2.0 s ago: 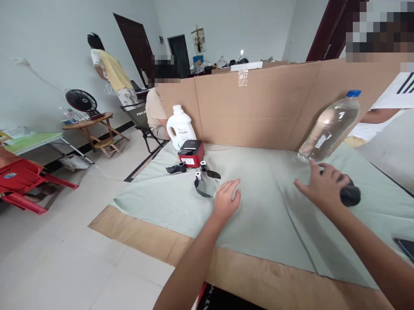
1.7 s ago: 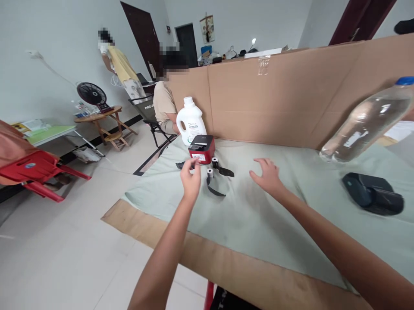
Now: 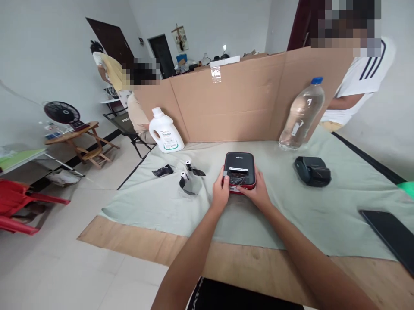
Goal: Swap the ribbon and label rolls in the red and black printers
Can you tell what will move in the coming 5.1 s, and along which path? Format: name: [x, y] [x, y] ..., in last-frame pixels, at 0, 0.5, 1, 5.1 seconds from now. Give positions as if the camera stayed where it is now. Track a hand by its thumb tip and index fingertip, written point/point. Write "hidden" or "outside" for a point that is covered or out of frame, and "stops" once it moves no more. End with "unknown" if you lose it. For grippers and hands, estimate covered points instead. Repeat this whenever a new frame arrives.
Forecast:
left hand: [227, 175]/[226, 166] [228, 178]/[225, 168] [226, 181]/[231, 178] [255, 241]/[249, 238]
right hand: [237, 186]/[252, 163] [238, 186]/[252, 164] [241, 186]/[251, 166] [180, 175]/[185, 175]

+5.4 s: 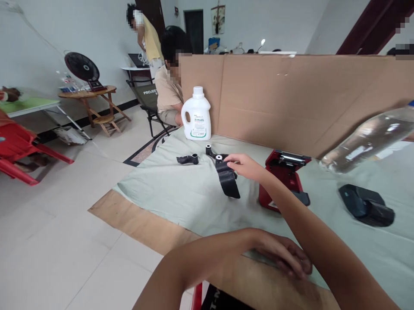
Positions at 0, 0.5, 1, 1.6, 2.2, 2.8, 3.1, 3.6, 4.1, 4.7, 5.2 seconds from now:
red and black label printer: [283, 183] [283, 183] [283, 183] [283, 183] [289, 189] stops
black roll with white core: [210, 152] [210, 152] [210, 152] [210, 152] [210, 152] [210, 152] [210, 152] [210, 152] [210, 155] [226, 188] [226, 188]
black roll with white core: [224, 166] [311, 165] [306, 184] [289, 183] [290, 193] hidden hidden hidden hidden hidden hidden
black roll with white core: hidden [229, 161] [229, 161] [229, 161] [229, 161] [229, 161] [229, 161] [229, 161] [229, 161] [229, 161] [204, 161]
left hand: [308, 283]/[304, 274] [278, 167]/[273, 163] [293, 191]/[287, 177] [282, 205]/[296, 204] [286, 215]/[297, 215] [289, 216]/[292, 210] [272, 180]/[272, 168] [209, 139]/[208, 135] [206, 155]/[202, 153] [210, 163]/[211, 154] [197, 161]/[191, 164]
right hand: [228, 165]/[223, 164] [307, 165]/[303, 161] [300, 185]/[293, 182] [288, 181]/[281, 182] [306, 171]/[300, 172] [302, 187]/[292, 168] [304, 189]/[292, 169] [301, 185]/[290, 168] stops

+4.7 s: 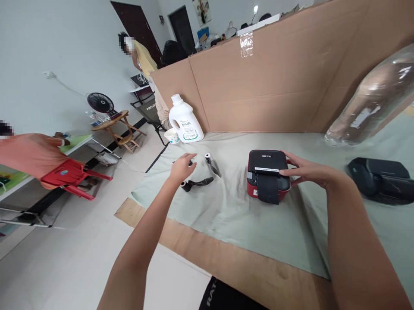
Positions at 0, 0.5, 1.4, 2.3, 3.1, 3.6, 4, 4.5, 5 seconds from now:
black ribbon roll with dark core: hidden hidden [185, 161] [147, 199] [160, 196] stops
black roll with white core: [209, 160] [178, 165] [173, 201] stops
left hand: [195, 163]/[196, 155] [180, 165]/[177, 168] [184, 164]/[189, 157] [148, 192]/[147, 185] [193, 171]/[193, 170] [255, 170]/[251, 159] [256, 170]/[251, 159] [255, 170]/[250, 158] [251, 174]/[250, 165]
right hand: [280, 173]/[272, 154] [279, 172]/[272, 155] [277, 171]/[271, 155] [280, 175]/[271, 156] [280, 173]/[272, 155] [283, 174]/[272, 157] [283, 175]/[271, 156] [281, 173]/[272, 160] [283, 185]/[281, 166]

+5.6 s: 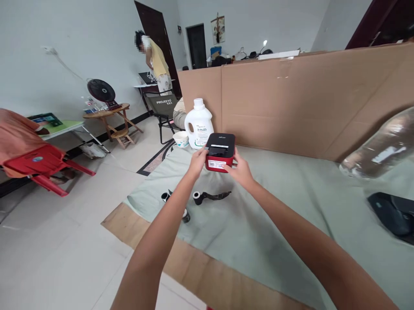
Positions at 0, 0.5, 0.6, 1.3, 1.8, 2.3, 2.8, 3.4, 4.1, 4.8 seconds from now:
red and black label printer: [220, 152] [206, 158] stops
small black printer: [393, 215] [393, 215] [393, 215] [398, 217] [310, 199] [274, 196] [274, 203] [276, 203] [281, 203] [276, 198]
left hand: [208, 151]/[212, 146] [195, 158]/[198, 153] [195, 157]/[198, 154] [222, 214]/[226, 203] [283, 211]/[283, 192] [256, 207]/[265, 188] [253, 204]/[263, 189] [252, 203]/[261, 191] [261, 197]/[262, 190] [263, 197]/[263, 190]
right hand: [222, 165]/[229, 145] [206, 169]/[212, 152] [205, 168]/[212, 151] [387, 228]/outside [306, 212]/[336, 197] [262, 206]/[286, 195] [294, 201]/[291, 192] [292, 202]/[284, 194] [298, 202]/[286, 192] [274, 193]/[274, 193]

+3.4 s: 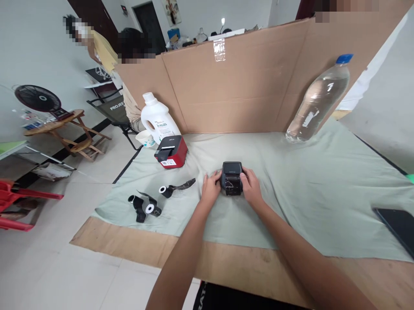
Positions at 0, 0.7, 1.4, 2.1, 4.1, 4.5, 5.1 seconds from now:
black roll with white core: [166, 191] [166, 191] [166, 191] [166, 191] [203, 173] [217, 170] [217, 171]
black roll with white core: hidden hidden hidden [165, 179] [163, 203] stops
left hand: [217, 184]/[224, 171] [222, 176]/[224, 170] stops
right hand: [242, 174]/[239, 169] [246, 172]/[240, 167] [234, 170]/[234, 170] [169, 180]/[160, 174] [208, 162]/[210, 163] [218, 162]/[219, 165] [219, 172]/[217, 167]

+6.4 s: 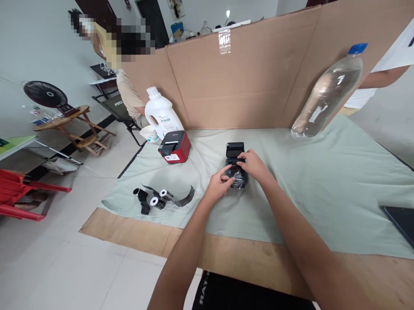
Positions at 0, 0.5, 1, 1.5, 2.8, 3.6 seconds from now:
small black printer: [235, 166] [237, 165] [237, 170] [237, 172] [240, 171] [332, 167]
left hand: [235, 178]/[232, 166] [236, 180]/[231, 165] [236, 184]/[230, 164] [237, 187]/[227, 166] [231, 180]/[231, 187] [243, 194]/[242, 179]
right hand: [238, 162]/[237, 159] [242, 151]/[242, 142] [242, 154]/[239, 152] [243, 163]/[240, 158] [231, 173]/[239, 159] [321, 163]/[334, 149]

